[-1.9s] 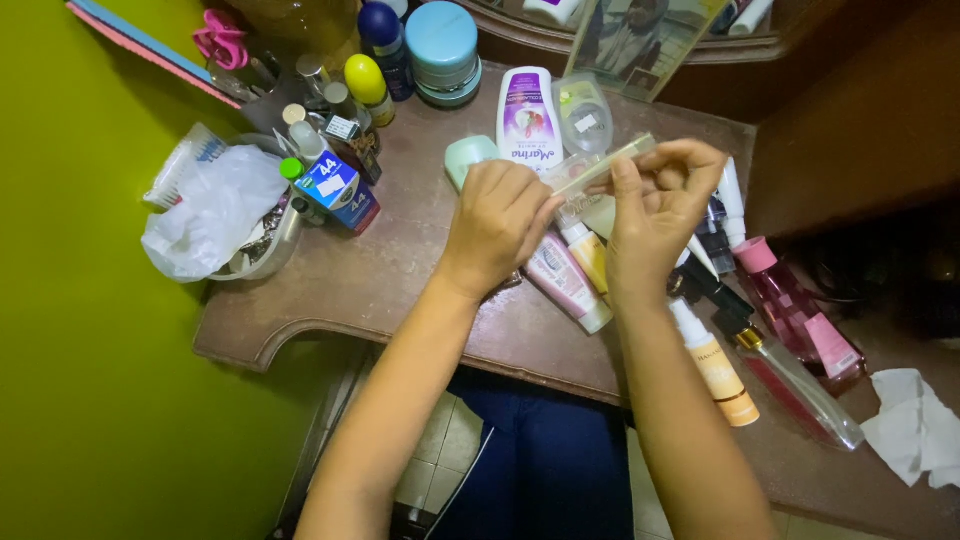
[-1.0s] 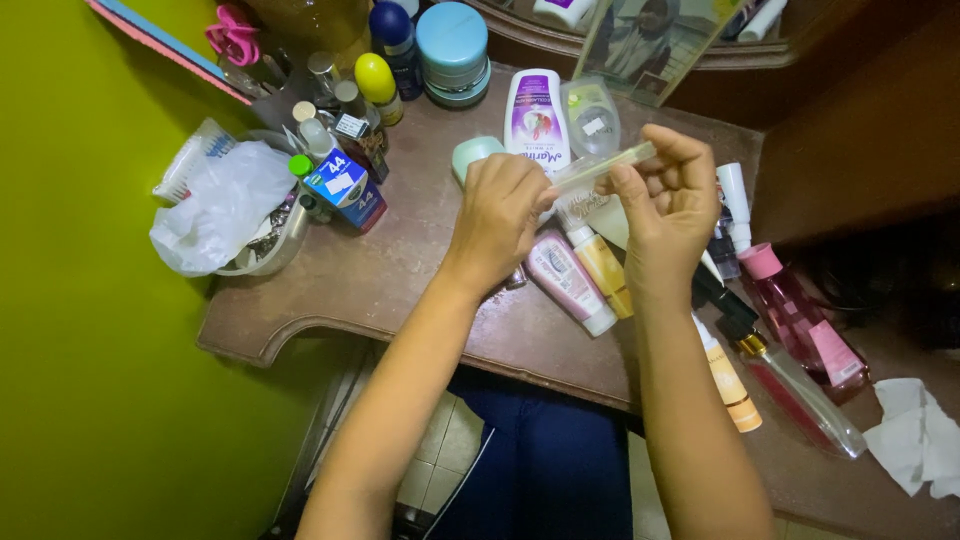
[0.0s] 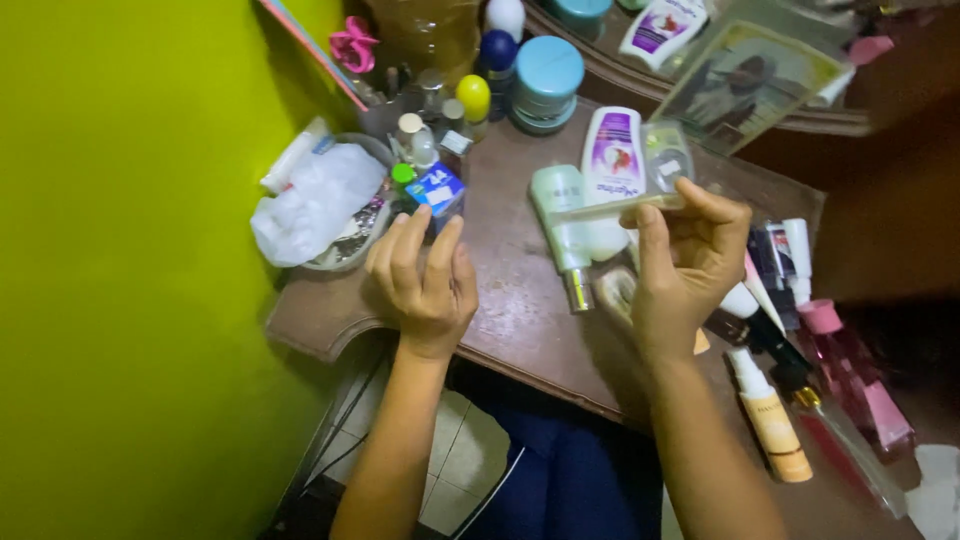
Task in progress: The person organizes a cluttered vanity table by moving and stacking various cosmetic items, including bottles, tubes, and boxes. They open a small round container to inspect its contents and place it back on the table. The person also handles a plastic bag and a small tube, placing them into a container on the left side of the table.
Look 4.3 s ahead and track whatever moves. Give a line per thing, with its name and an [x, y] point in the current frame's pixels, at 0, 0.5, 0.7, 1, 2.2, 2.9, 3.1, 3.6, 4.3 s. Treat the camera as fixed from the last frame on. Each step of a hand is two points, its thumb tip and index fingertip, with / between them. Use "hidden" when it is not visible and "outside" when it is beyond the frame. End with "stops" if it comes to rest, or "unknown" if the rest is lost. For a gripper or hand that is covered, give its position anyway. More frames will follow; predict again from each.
slim pale translucent tube: [612, 207] [380, 126] [330, 95] [320, 81] [321, 83] hidden hidden hidden hidden
left hand: [459, 246]/[459, 220] [430, 214]/[378, 178] [431, 220]/[375, 184] [422, 213]/[378, 182] [422, 214]/[380, 180] [415, 219]/[376, 183] [424, 217]/[371, 184] [517, 342]/[534, 319] outside/[701, 505]
right hand: [645, 203]/[681, 186] [407, 115]/[419, 88] [358, 87]/[350, 65] [346, 68]/[330, 51] [336, 71]/[319, 68] [374, 97]/[318, 83] [401, 127]/[347, 108] [488, 338]/[501, 346] [481, 413]/[488, 416]

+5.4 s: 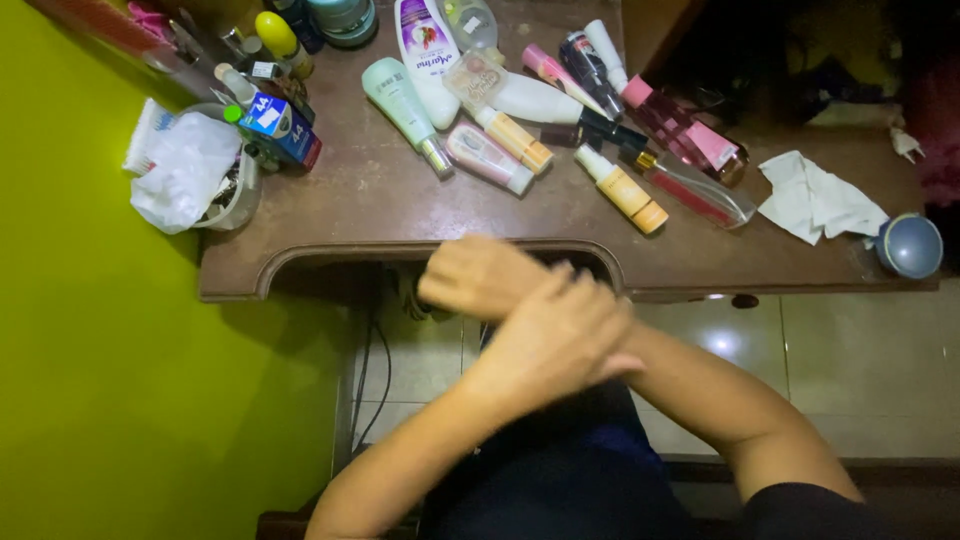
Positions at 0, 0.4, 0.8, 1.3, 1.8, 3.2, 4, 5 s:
small dark green tube: [612, 132] [603, 127] [602, 131] [627, 86] [462, 212] [512, 172] [490, 177] [487, 178]
pale pink tube with white cap: [489, 159] [489, 159] [489, 159] [489, 159] [489, 159] [513, 134] [511, 142] [511, 142]
left hand: [640, 363]/[627, 311] [475, 230]/[463, 189] [412, 160]/[370, 131] [419, 156]/[386, 122] [423, 158]/[395, 119] [435, 160]/[439, 116] [444, 157]/[419, 123] [443, 153]/[421, 144]
right hand: [426, 284]/[434, 288] [622, 142]/[622, 125] [613, 144]/[619, 129] [632, 110]/[633, 84] [467, 224]/[461, 207] [521, 193]/[513, 162] [496, 198]/[498, 171] [494, 196]/[494, 170]

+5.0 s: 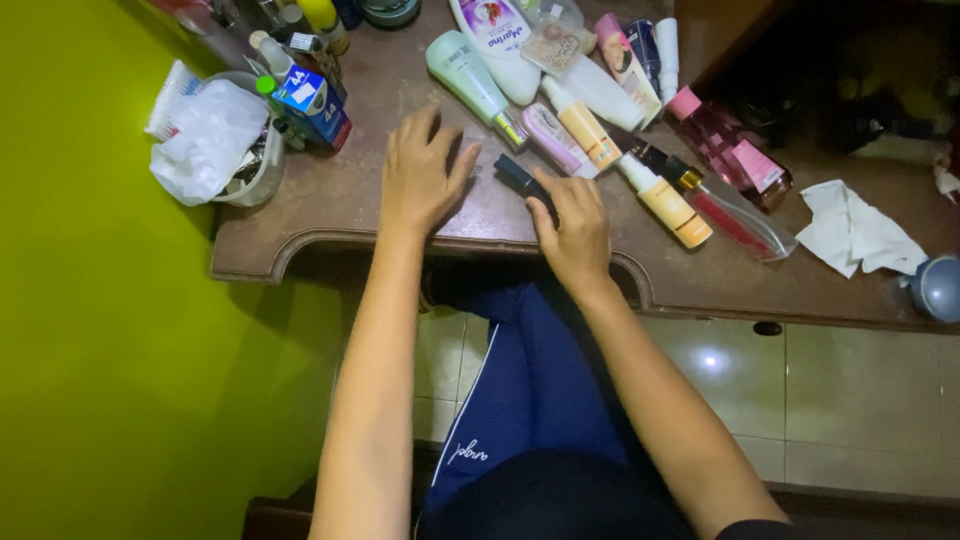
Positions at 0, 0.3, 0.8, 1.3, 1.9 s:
small dark green tube: [522, 177] [522, 180] [525, 180] [491, 163] [477, 145]
left hand: [483, 147]/[459, 135] [476, 144]/[459, 131] [499, 177]/[464, 128] [475, 176]/[476, 144] [477, 162]/[455, 96]
right hand: [530, 197]/[534, 170] [532, 197]/[536, 171] [539, 193]/[542, 165] [504, 181]/[496, 158] [496, 180]/[502, 168]

